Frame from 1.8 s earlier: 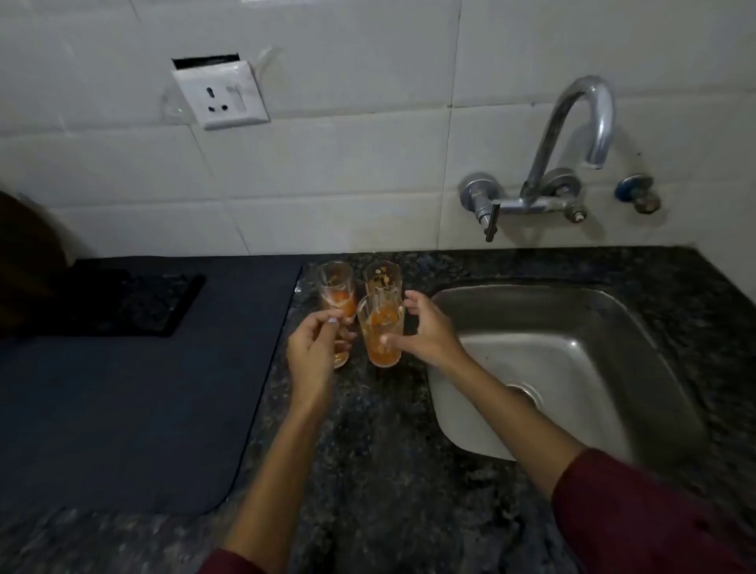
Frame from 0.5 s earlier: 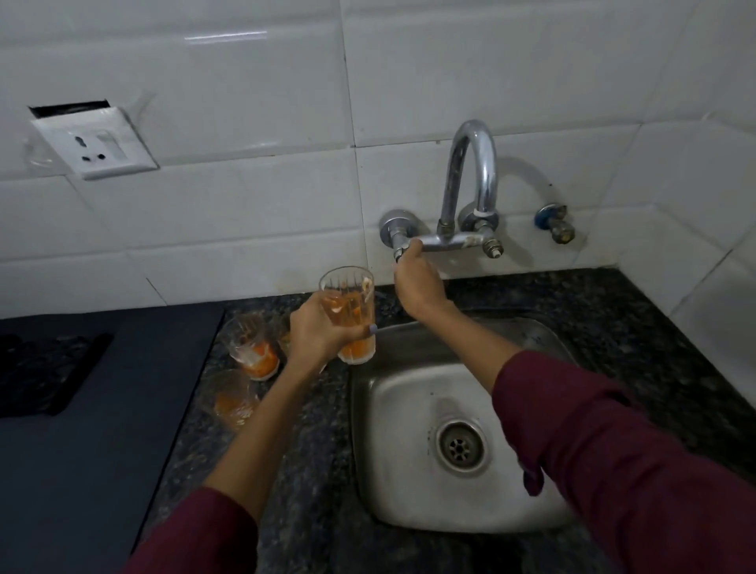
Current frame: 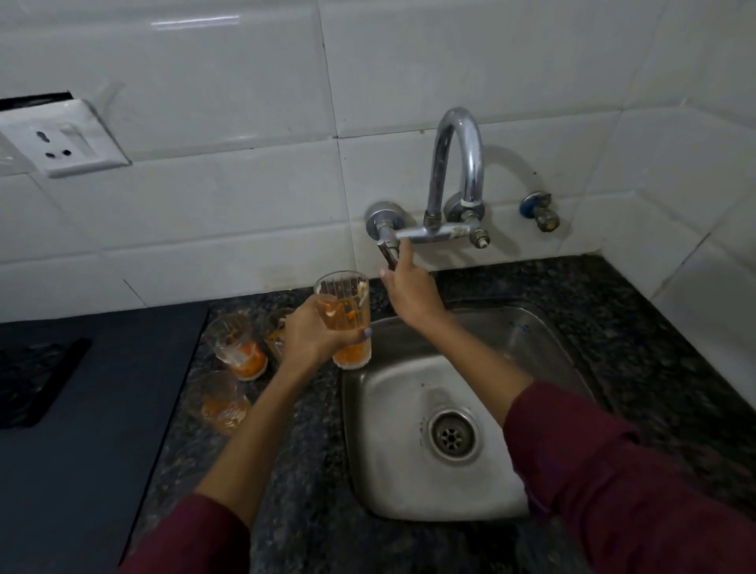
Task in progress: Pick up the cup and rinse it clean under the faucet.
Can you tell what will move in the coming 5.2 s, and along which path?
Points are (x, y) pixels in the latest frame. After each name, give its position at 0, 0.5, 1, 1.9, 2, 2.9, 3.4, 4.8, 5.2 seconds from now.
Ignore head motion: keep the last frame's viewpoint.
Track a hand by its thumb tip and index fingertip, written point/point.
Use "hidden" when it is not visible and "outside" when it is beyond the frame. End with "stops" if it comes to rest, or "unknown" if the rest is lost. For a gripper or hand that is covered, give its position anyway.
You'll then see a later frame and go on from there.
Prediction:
tall ribbed clear glass: (346, 320) (425, 347) (428, 318) (424, 318) (426, 313) (425, 320) (419, 363) (429, 348) (428, 340)
left hand: (369, 329)/(336, 301) (444, 368)/(423, 329) (435, 320)/(415, 305) (402, 300)/(425, 311) (394, 297)/(409, 302) (402, 302)/(408, 307) (404, 349)/(426, 368) (424, 311)/(416, 319) (419, 305)/(420, 313)
right hand: (383, 269)/(399, 238) (498, 334)/(483, 330) (438, 302)/(439, 304) (434, 340)/(414, 325) (423, 323)/(408, 309) (433, 321)/(427, 312) (430, 384)/(417, 366) (424, 388)/(407, 369) (417, 372)/(389, 326)

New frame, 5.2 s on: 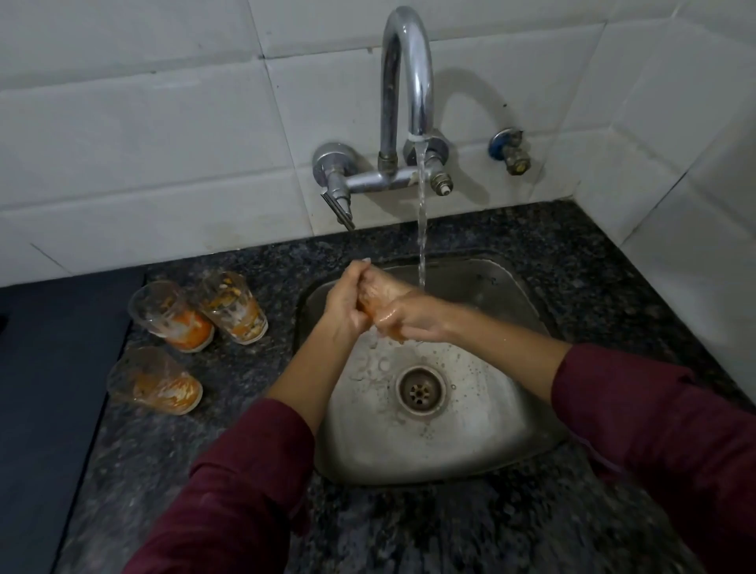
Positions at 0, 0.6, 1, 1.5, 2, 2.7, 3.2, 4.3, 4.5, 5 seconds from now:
tall ribbed clear glass: (385, 301) (387, 321) (390, 369) (392, 370) (388, 351) (405, 317) (393, 319) (390, 300) (389, 310) (409, 316)
left hand: (376, 262)/(378, 272) (371, 310)/(373, 323) (392, 314)/(420, 348) (395, 324)/(426, 360) (426, 346)/(415, 324) (438, 324)/(419, 284) (429, 328)/(426, 294) (419, 310)/(390, 267) (430, 319)/(414, 274) (432, 333)/(409, 280)
right hand: (370, 338)/(340, 288) (404, 341)/(391, 325) (405, 339)/(404, 330) (402, 332)/(395, 333) (409, 303)/(406, 323) (427, 287)/(413, 292) (417, 269)/(413, 287) (411, 262)/(408, 274) (412, 263)/(406, 281) (419, 281)/(416, 291)

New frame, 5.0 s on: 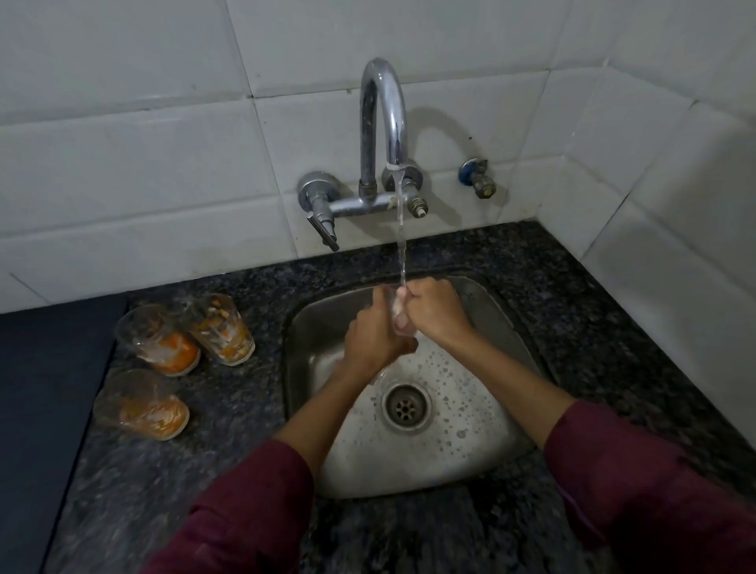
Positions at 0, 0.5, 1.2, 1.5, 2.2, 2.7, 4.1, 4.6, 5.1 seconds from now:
tall ribbed clear glass: (393, 329) (394, 395) (393, 346) (388, 338) (398, 320) (392, 325) (405, 315) (393, 329) (389, 303)
left hand: (415, 344)/(391, 295) (422, 366)/(414, 371) (369, 312)/(382, 319) (372, 276)/(387, 314) (367, 245)/(372, 287) (373, 264)/(375, 292) (394, 290)/(415, 300) (410, 338)/(402, 304) (405, 325)/(387, 291)
right hand: (401, 296)/(398, 305) (409, 341)/(394, 342) (370, 372)/(400, 302) (377, 384)/(381, 298) (379, 355)/(394, 274) (374, 363)/(390, 272) (403, 332)/(408, 281) (435, 307)/(422, 276) (400, 306)/(394, 304)

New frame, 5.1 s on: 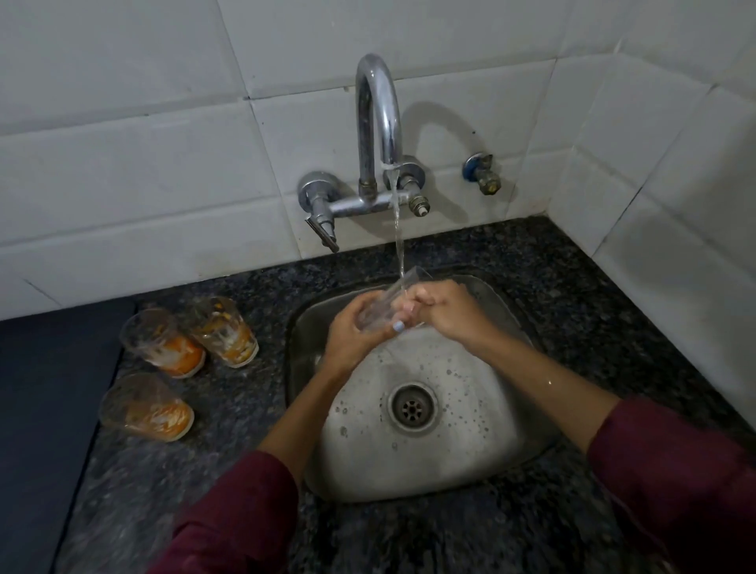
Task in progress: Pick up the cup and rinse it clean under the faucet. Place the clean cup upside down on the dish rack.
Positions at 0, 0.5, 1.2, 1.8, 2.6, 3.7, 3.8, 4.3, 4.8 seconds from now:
tall ribbed clear glass: (390, 304) (369, 312) (379, 314) (397, 321) (463, 372) (392, 359) (387, 359) (213, 321) outside
left hand: (406, 326)/(388, 292) (340, 305)/(357, 310) (371, 322)/(391, 323) (363, 328)/(376, 333) (335, 227)/(313, 222) (412, 392)/(387, 350) (410, 392)/(385, 357) (136, 366)/(145, 335) outside
right hand: (400, 307)/(394, 305) (369, 324)/(357, 316) (368, 328)/(393, 270) (384, 350)/(400, 296) (431, 357)/(444, 365) (418, 358)/(410, 350) (388, 383)/(394, 332) (171, 319)/(210, 285) outside

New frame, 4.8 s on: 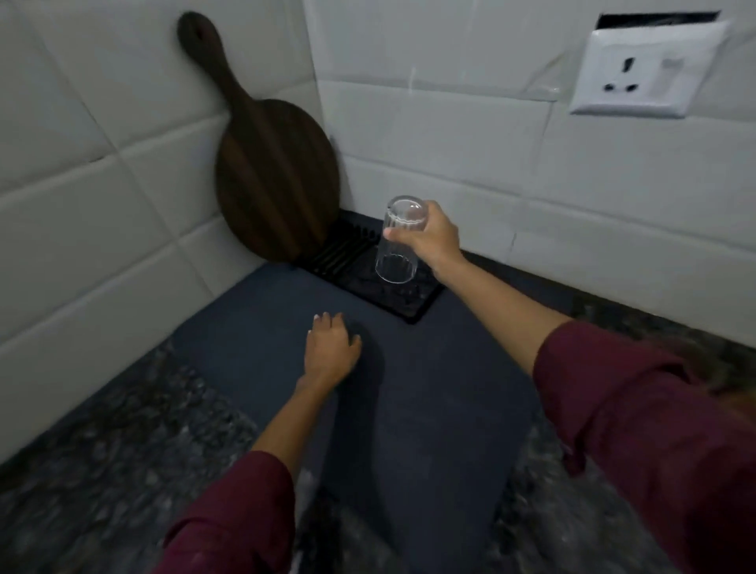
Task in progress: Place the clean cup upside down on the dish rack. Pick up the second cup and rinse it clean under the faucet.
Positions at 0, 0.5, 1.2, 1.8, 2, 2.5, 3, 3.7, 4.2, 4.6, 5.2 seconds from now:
tall ribbed clear glass: (400, 240) (364, 252) (374, 258) (374, 258) (374, 258) hidden hidden hidden hidden hidden hidden
short clear drinking glass: (667, 453) (667, 453) (667, 453) (680, 463) outside outside outside outside outside outside outside
left hand: (354, 335)/(335, 315) (346, 333)/(327, 312) (644, 422)/(625, 383) (734, 481)/(659, 418) outside outside outside outside outside outside outside
right hand: (382, 232)/(409, 210) (345, 246)/(367, 227) (726, 371)/(722, 339) outside outside outside outside outside outside outside outside

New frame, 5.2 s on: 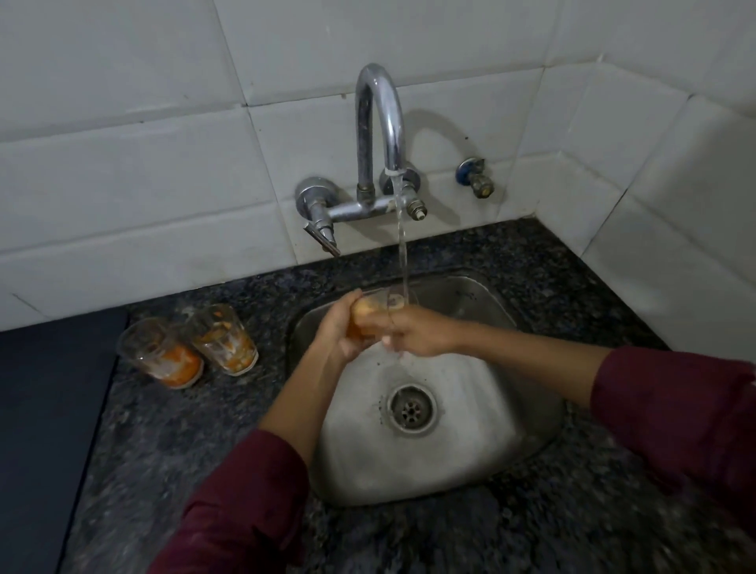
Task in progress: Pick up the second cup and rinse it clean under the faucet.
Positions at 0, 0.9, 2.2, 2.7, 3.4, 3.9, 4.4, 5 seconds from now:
short clear drinking glass: (376, 315) (376, 322) (384, 332) (383, 375) (396, 368) (402, 331) (400, 335) (393, 327)
left hand: (363, 293)/(375, 300) (368, 297)/(377, 299) (376, 300)/(375, 316) (378, 328)/(410, 354) (408, 335)/(428, 352) (417, 341)/(388, 316) (427, 344)/(410, 314) (419, 334)/(412, 308)
right hand: (379, 340)/(354, 318) (385, 352)/(362, 338) (398, 351)/(381, 336) (391, 350)/(391, 350) (402, 333)/(394, 339) (396, 307)/(391, 324) (409, 300)/(402, 313) (405, 292)/(398, 304)

